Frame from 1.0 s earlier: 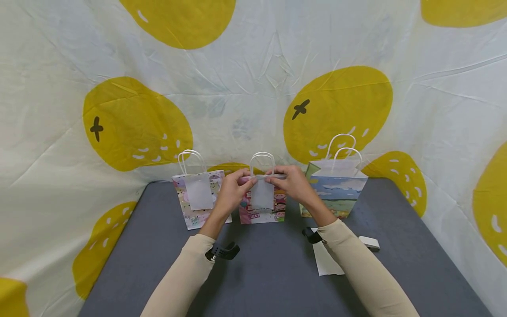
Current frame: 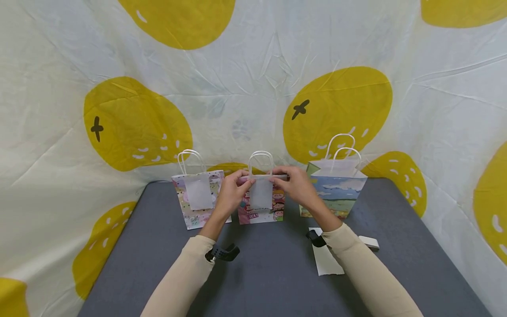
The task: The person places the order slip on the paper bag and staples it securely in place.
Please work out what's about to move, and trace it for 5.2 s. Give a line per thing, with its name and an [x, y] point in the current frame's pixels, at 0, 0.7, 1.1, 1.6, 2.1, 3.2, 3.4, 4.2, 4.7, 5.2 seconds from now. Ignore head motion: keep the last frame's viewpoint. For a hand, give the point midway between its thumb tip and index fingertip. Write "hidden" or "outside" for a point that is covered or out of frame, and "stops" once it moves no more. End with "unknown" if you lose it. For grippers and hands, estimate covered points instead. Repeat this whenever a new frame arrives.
small white stapler: [368, 243] [368, 243] [368, 243] [368, 243] [368, 243] [364, 243] [364, 243] [363, 243] [361, 237] [351, 231]
right hand: [274, 179] [314, 200] [342, 214] [358, 226] [364, 234] [367, 245] [368, 245] [370, 245] [367, 239] [357, 230]

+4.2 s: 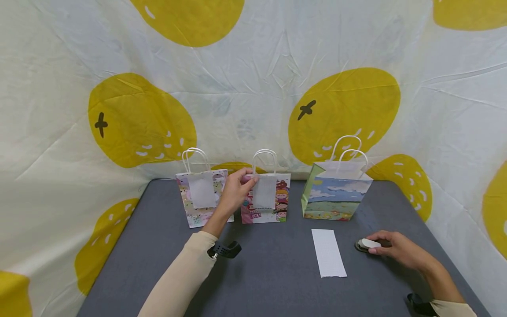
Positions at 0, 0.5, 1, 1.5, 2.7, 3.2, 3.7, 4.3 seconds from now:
small white stapler: [368, 246] [366, 240] [357, 233] [348, 226] [324, 207] [312, 191] [302, 169] [287, 153]
right hand: [374, 248] [371, 242] [361, 233] [353, 223] [328, 203] [317, 186] [307, 164] [293, 146]

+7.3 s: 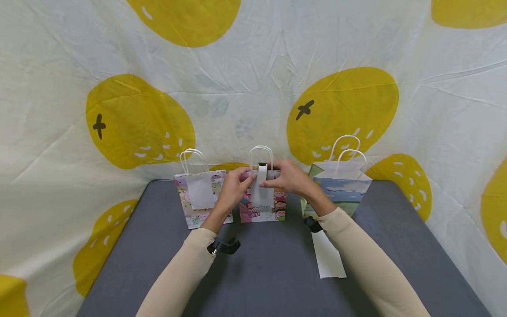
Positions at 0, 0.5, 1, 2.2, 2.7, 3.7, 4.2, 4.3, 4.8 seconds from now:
small white stapler: [262, 174] [262, 175] [263, 175] [262, 176] [262, 176] [265, 162] [271, 159] [272, 160] [287, 159]
right hand: [265, 178] [265, 180] [264, 180] [265, 179] [265, 179] [265, 162] [269, 162] [271, 163] [289, 162]

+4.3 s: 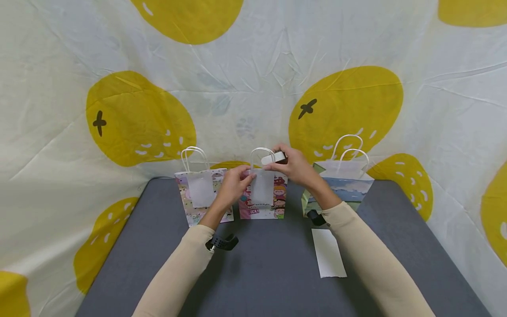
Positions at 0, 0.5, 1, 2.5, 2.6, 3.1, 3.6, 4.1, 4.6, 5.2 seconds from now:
small white stapler: [274, 158] [289, 158] [298, 172] [351, 226] [354, 229] [362, 240] [366, 245] stops
left hand: [261, 173] [261, 173] [262, 173] [260, 172] [260, 171] [261, 172] [257, 169] [251, 172] [270, 193] [300, 215]
right hand: [273, 162] [291, 161] [301, 176] [354, 229] [356, 232] [364, 242] [369, 247] [368, 239] [369, 208] [381, 184]

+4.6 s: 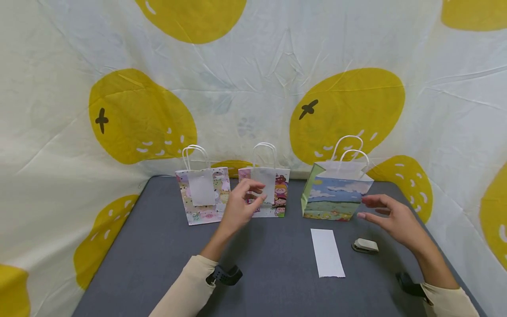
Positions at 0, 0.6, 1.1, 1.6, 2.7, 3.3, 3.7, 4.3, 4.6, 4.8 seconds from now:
white order slip: [327, 253] [327, 253] [327, 253] [327, 252] [328, 233] [333, 203] [332, 200] [331, 192] stops
left hand: [270, 192] [299, 215] [310, 224] [321, 232] [327, 223] [333, 190] [331, 188] [327, 176] stops
right hand: [368, 209] [381, 185] [371, 175] [368, 176] [361, 174] [351, 176] [348, 177] stops

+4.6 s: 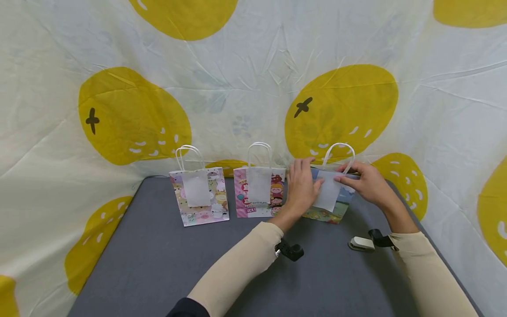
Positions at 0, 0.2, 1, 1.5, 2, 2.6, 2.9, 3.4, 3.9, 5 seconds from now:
right hand: [343, 177] [343, 177] [343, 179] [342, 179] [351, 181] [365, 203] [366, 221] [369, 239] [371, 247] [367, 245]

